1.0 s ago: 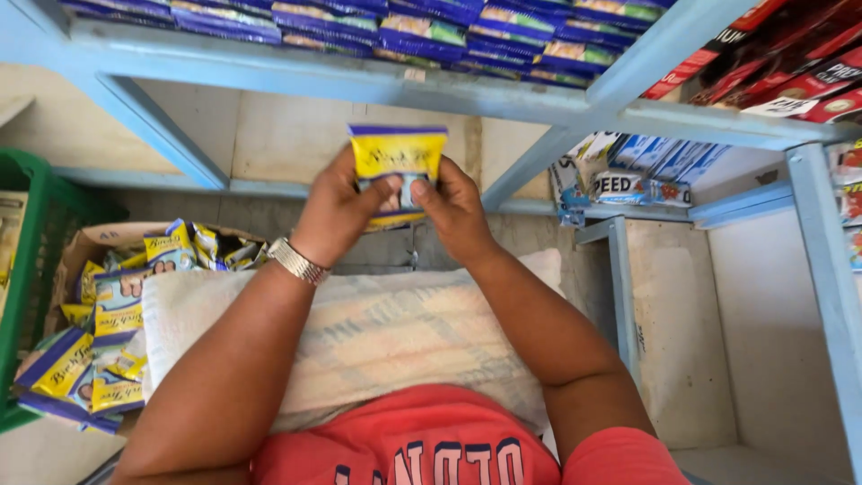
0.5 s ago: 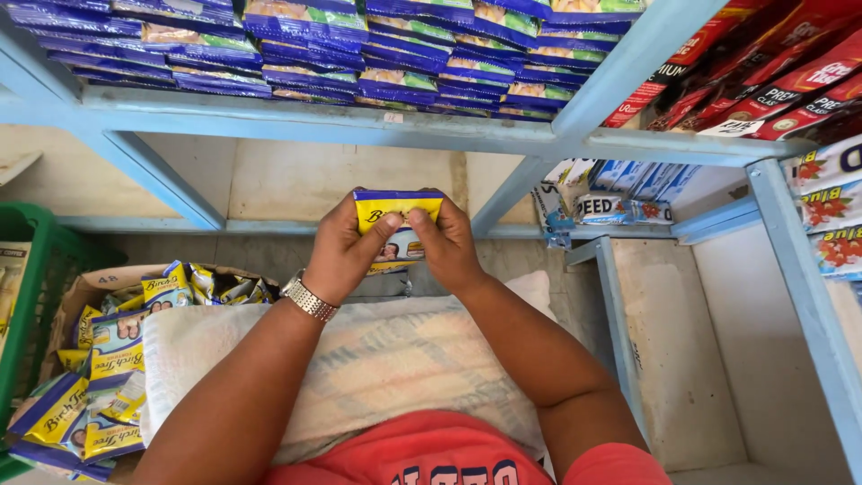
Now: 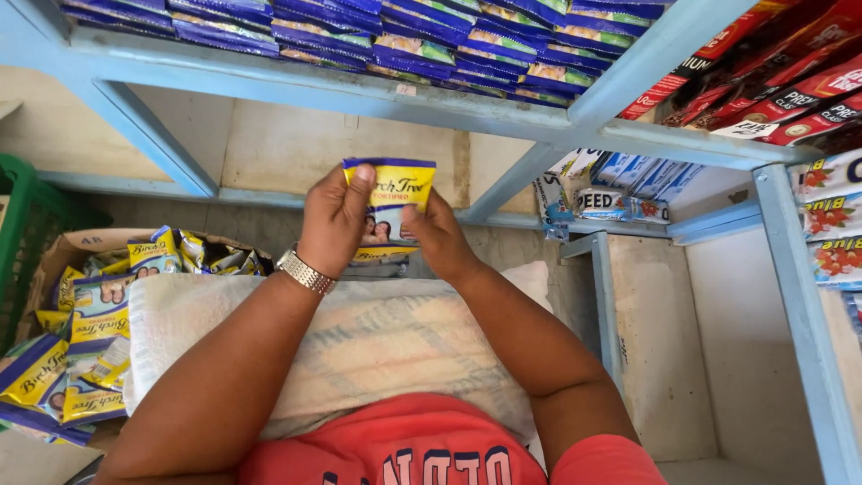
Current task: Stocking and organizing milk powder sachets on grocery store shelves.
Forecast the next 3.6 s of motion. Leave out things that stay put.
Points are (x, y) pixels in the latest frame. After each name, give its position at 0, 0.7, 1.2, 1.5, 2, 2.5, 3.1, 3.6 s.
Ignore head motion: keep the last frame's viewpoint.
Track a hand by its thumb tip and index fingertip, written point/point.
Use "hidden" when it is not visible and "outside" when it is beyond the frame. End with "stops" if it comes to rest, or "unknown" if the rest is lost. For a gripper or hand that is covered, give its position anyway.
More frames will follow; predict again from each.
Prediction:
yellow and blue Birch Tree twin milk sachet strip: (388, 207) (431, 165) (458, 130) (490, 61) outside outside outside outside
left hand: (367, 171)/(379, 184) (404, 204)/(403, 195) (403, 200)/(404, 167) (416, 160)/(400, 97) outside outside outside outside
right hand: (414, 201)/(397, 194) (472, 160)/(467, 156) (508, 132)/(497, 126) (547, 67)/(538, 67) outside outside outside outside

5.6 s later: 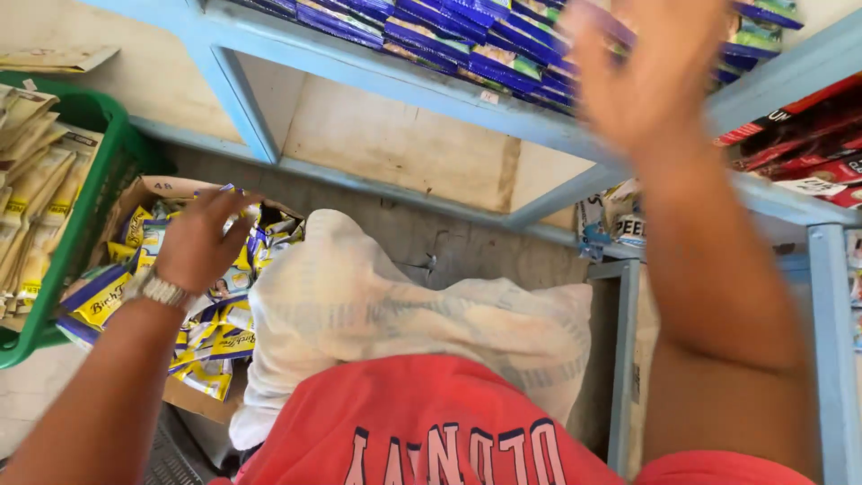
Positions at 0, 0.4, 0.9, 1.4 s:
left hand: (250, 223)/(259, 200) (249, 302)/(248, 280) (246, 300)/(240, 274) (250, 283)/(243, 264)

